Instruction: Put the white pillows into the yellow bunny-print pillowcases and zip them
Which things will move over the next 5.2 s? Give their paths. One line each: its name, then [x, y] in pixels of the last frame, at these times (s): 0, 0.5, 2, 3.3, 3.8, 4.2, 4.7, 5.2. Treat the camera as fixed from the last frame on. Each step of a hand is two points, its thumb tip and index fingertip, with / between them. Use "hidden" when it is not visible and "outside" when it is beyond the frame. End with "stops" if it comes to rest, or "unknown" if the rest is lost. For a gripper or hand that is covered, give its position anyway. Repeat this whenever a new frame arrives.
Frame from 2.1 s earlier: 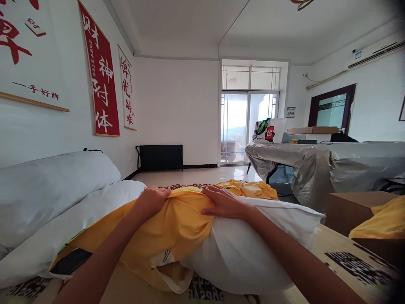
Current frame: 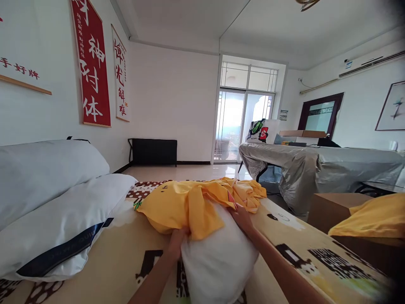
white pillow: [215, 249] [186, 267] outside outside outside [185, 227] stops
yellow bunny-print pillowcase: [184, 205] [176, 216] [175, 252] [172, 254] [172, 251] [180, 206] [178, 202] [175, 206]
right hand: [228, 206]/[226, 208] [223, 244]/[227, 254] [242, 302]/outside [243, 303]/outside [246, 303]/outside [248, 200]/[243, 198] [208, 184]/[208, 187] [204, 188]/[203, 182]

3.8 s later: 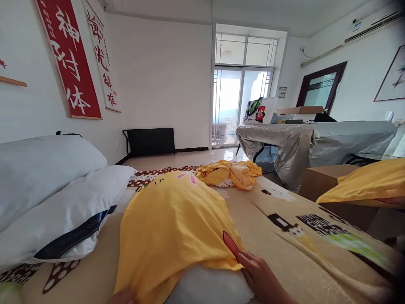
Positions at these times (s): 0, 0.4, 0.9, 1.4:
white pillow: [202, 284] [185, 207] stops
yellow bunny-print pillowcase: [174, 228] [177, 188] [178, 187] [174, 190]
right hand: [241, 262]/[235, 266] [242, 178]/[238, 177] [206, 167]/[206, 170] [202, 171]/[200, 166]

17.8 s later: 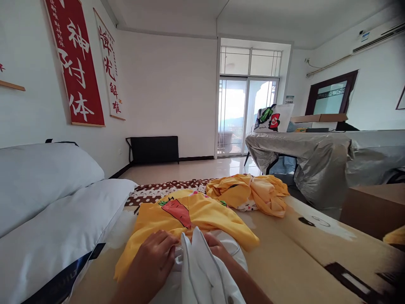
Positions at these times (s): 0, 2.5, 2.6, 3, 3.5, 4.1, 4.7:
white pillow: [202, 266] [210, 277] [207, 274] [207, 263] [201, 265] [206, 271] [205, 262]
left hand: [174, 247]/[181, 249] [179, 258]/[180, 253] [176, 251]/[176, 248] [178, 247]/[173, 249] [176, 243]/[166, 247] [177, 248]/[175, 261] [170, 240]/[165, 254]

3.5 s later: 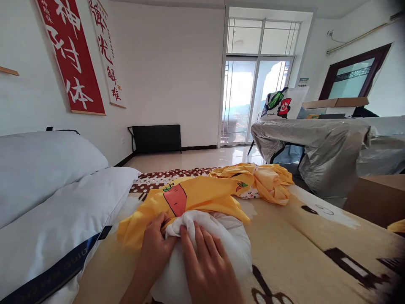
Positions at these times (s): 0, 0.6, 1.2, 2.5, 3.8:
white pillow: [202, 249] [207, 254] [206, 246] [211, 221] [211, 227]
yellow bunny-print pillowcase: [182, 203] [184, 208] [181, 207] [192, 183] [192, 185]
left hand: [178, 228]/[169, 231] [179, 233]/[177, 244] [172, 225]/[168, 238] [180, 234]/[188, 231] [157, 217]/[163, 212]
right hand: [193, 251]/[184, 227] [195, 240]/[189, 237] [189, 267]/[190, 238] [219, 203]/[225, 196] [174, 254]/[174, 229]

